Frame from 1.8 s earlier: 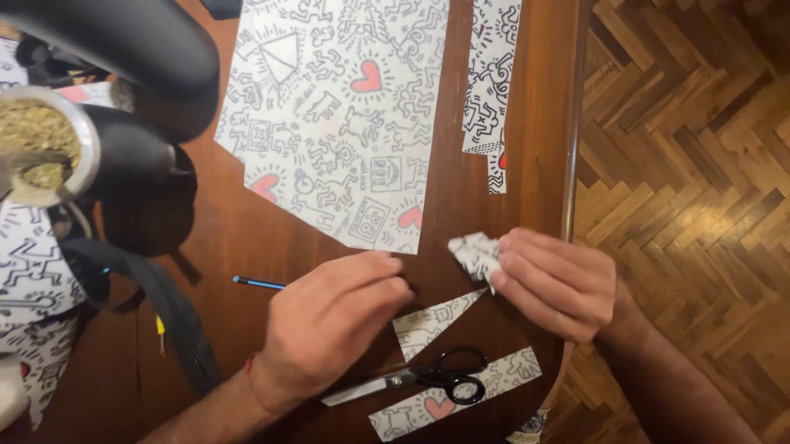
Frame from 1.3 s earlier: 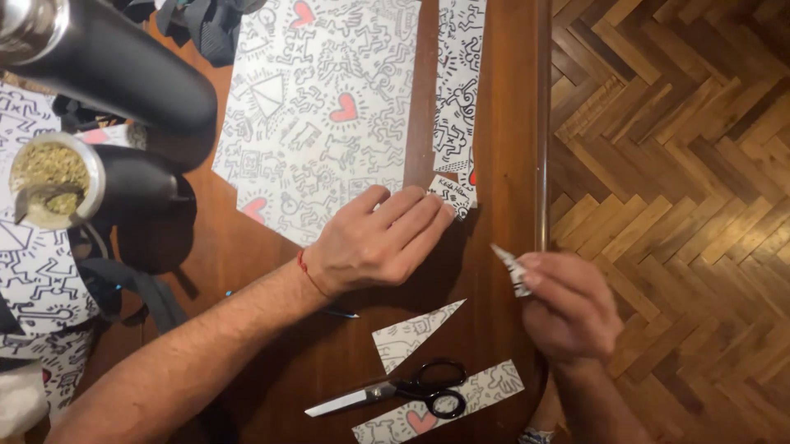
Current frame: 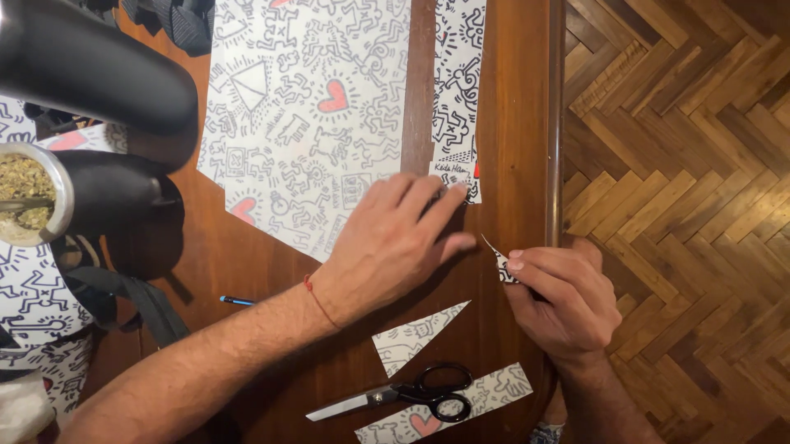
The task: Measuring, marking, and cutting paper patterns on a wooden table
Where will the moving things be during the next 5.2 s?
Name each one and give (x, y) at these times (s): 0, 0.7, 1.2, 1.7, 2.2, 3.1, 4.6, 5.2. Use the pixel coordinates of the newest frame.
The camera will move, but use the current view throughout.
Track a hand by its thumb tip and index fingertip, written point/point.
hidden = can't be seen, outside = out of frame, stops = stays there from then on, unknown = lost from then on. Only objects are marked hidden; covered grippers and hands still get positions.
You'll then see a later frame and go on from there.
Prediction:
small square patterned scrap with signature: (452, 176) (452, 190) (451, 188) (450, 188) (450, 189) hidden (458, 39) (468, 40)
small square patterned scrap with signature: (504, 265) (509, 259) (509, 259) (507, 258) (507, 255) (430, 285) hidden hidden
long black-and-white patterned strip: (458, 62) (458, 62) (458, 62) (458, 62) (458, 62) (447, 93) (468, 211) (460, 202)
left hand: (474, 238)/(458, 187) (450, 321)/(441, 212) (450, 316)/(440, 207) (450, 316)/(440, 209) (449, 320)/(439, 211) (323, 238)/(347, 227) (463, 25)/outside (468, 36)/(469, 2)
right hand: (508, 265)/(514, 269) (510, 255)/(518, 261) (508, 254)/(516, 261) (507, 253)/(515, 256) (512, 254)/(516, 257) (433, 283)/(441, 281) (476, 349)/(464, 325) (469, 348)/(456, 331)

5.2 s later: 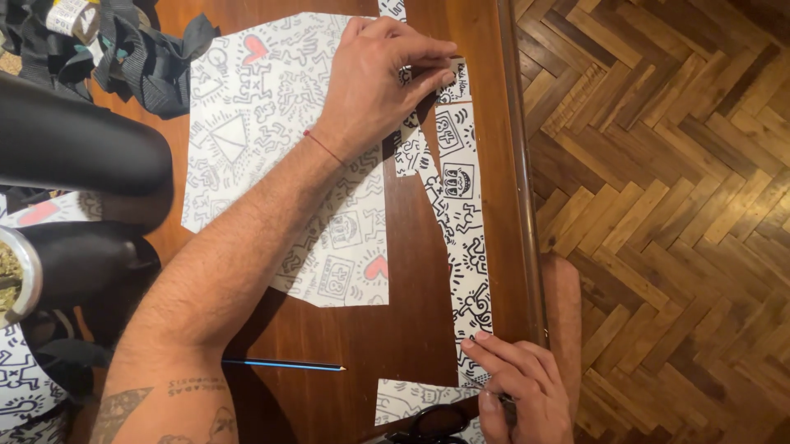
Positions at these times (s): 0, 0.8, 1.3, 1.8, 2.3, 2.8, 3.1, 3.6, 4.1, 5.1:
small square patterned scrap with signature: (456, 81) (453, 82) (455, 81) (452, 76) (452, 88) (456, 81) (456, 84) (455, 85) (451, 66) (456, 72)
left hand: (455, 78)/(454, 47) (454, 77)/(449, 48) (456, 78)/(450, 49) (458, 73)/(447, 34) (455, 63)/(449, 22) (460, 72)/(456, 31) (461, 77)/(454, 35) (437, 67)/(471, 13) (443, 50)/(435, 26) (459, 73)/(465, 19)
right hand: (491, 389)/(473, 370) (490, 387)/(481, 387) (489, 384)/(476, 384) (492, 384)/(474, 363) (491, 386)/(481, 387) (490, 390)/(486, 394) (489, 386)/(485, 394) (490, 385)/(485, 393) (492, 385)/(484, 390) (488, 380)/(486, 385)

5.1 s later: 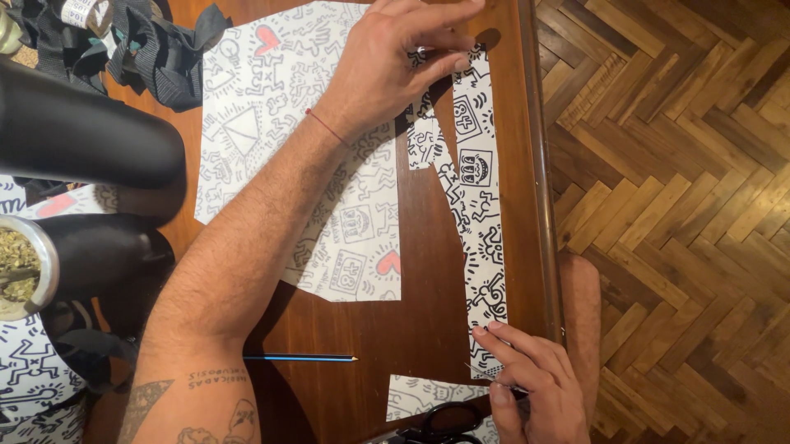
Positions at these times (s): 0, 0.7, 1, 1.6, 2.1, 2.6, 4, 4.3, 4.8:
small square patterned scrap with signature: hidden hidden (543, 393) (565, 442) (499, 438) (499, 421) (507, 409) (502, 417) (506, 419)
black-handled scissors: (420, 433) (420, 433) (420, 433) outside outside stops
right hand: (502, 381)/(500, 385) (541, 357)/(540, 368) (562, 379)/(574, 367) (570, 442)/outside outside (514, 437)/(507, 434) (522, 393)/(550, 380) (514, 388)/(538, 390) (518, 393)/(542, 382)

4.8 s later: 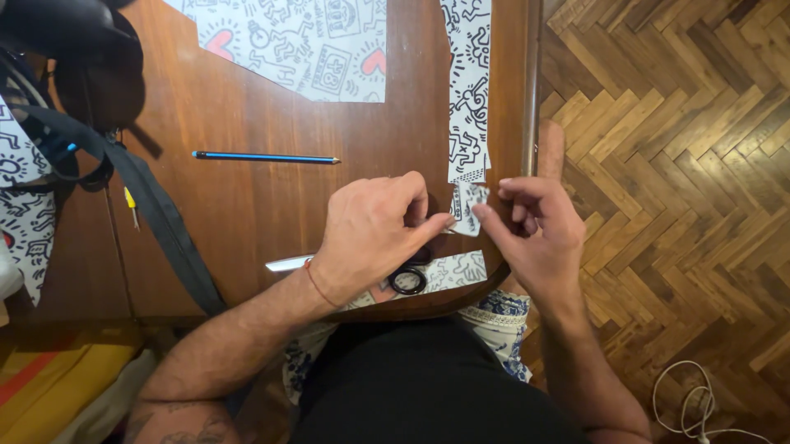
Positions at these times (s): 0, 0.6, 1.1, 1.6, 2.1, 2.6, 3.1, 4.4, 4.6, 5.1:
small square patterned scrap with signature: (468, 208) (477, 216) (467, 222) (467, 222) (385, 215) (371, 206) stops
short patterned strip with red heart: (427, 276) (427, 276) (390, 306) (578, 290) (496, 331) (495, 285) (464, 275) (472, 265) (472, 268) (464, 260)
black-handled scissors: (393, 271) (393, 271) (359, 272) (260, 232) (258, 215) stops
triangular patterned scrap: (395, 210) (395, 210) (395, 210) (395, 210) (306, 189) (313, 191) stops
left hand: (450, 219)/(413, 217) (406, 220)/(379, 223) (331, 300)/(347, 278) (238, 262)/(260, 257) (419, 321)/(404, 239) (444, 304)/(419, 308) (478, 264)/(422, 270) (480, 249)/(427, 267) (463, 267)/(415, 286) (444, 344)/(403, 357)
right hand: (480, 204)/(503, 187) (470, 214)/(492, 224) (460, 318)/(447, 304) (602, 307)/(607, 298) (504, 340)/(513, 342) (487, 349)/(491, 331) (486, 326)/(488, 329) (474, 307)/(489, 281) (470, 305)/(483, 280) (460, 305)/(473, 307)

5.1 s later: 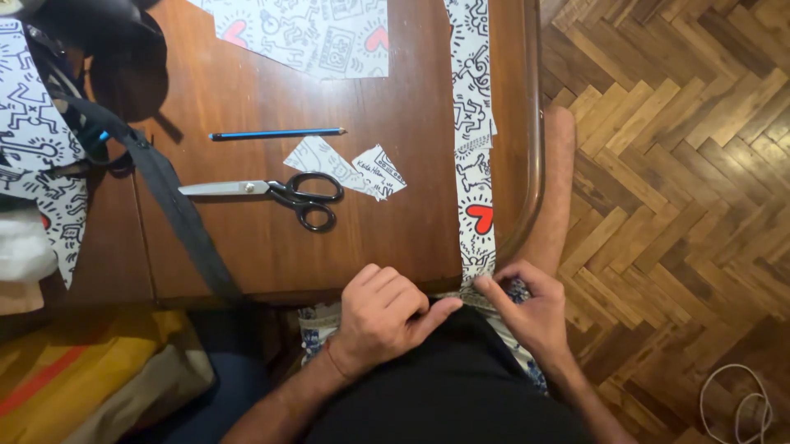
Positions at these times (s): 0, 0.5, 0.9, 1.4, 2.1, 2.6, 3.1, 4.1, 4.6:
small square patterned scrap with signature: (379, 171) (379, 171) (379, 171) (379, 171) (379, 171) (379, 171) (379, 171) (414, 188) (414, 184)
short patterned strip with red heart: (476, 227) (448, 264) (394, 256) (385, 253) (385, 253) (385, 253) (388, 241) (395, 227) (400, 221)
black-handled scissors: (273, 189) (273, 189) (273, 189) (273, 188) (455, 299) (501, 348) (588, 322) (512, 294) (512, 291)
left hand: (458, 300)/(417, 317) (440, 291)/(406, 282) (374, 278)/(352, 240) (244, 201)/(261, 169) (423, 339)/(435, 300) outside/(496, 421) (351, 247)/(349, 230) (379, 229)/(409, 194) (397, 238)/(399, 190)
right hand: (476, 279)/(490, 281) (448, 307)/(447, 320) (444, 278)/(450, 253) (477, 246)/(480, 234) (464, 314)/(464, 299) (516, 341)/(541, 367) (498, 357)/(479, 279) (465, 361)/(429, 250) (464, 351)/(432, 245)

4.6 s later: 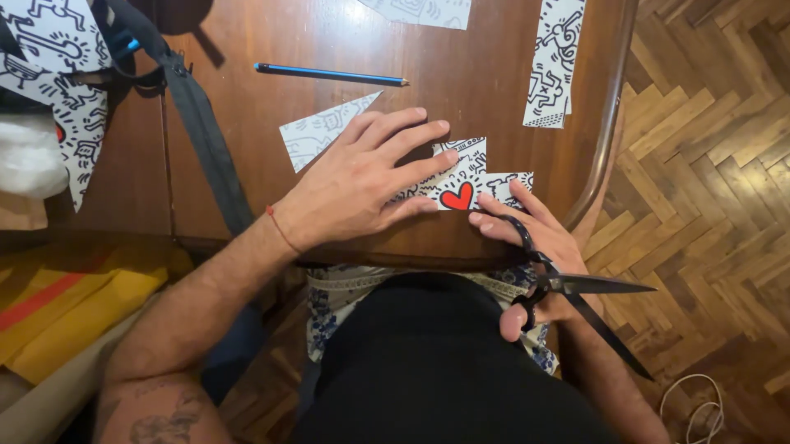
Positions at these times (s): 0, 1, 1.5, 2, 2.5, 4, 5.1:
black-handled scissors: (558, 284) (566, 288) (696, 305) (675, 270) (639, 250) (620, 202) (397, 14)
left hand: (442, 210)/(454, 159) (412, 190)/(416, 155) (366, 229)/(355, 197) (447, 287)/(430, 215) (444, 275)/(431, 214) (290, 204)/(268, 180) (218, 239)/(202, 238)
right hand: (505, 339)/(481, 224) (514, 339)/(488, 231) (626, 321)/(599, 246) (605, 252)/(588, 279) (596, 278)/(572, 292) (571, 246)/(578, 226) (440, 35)/(451, 23)

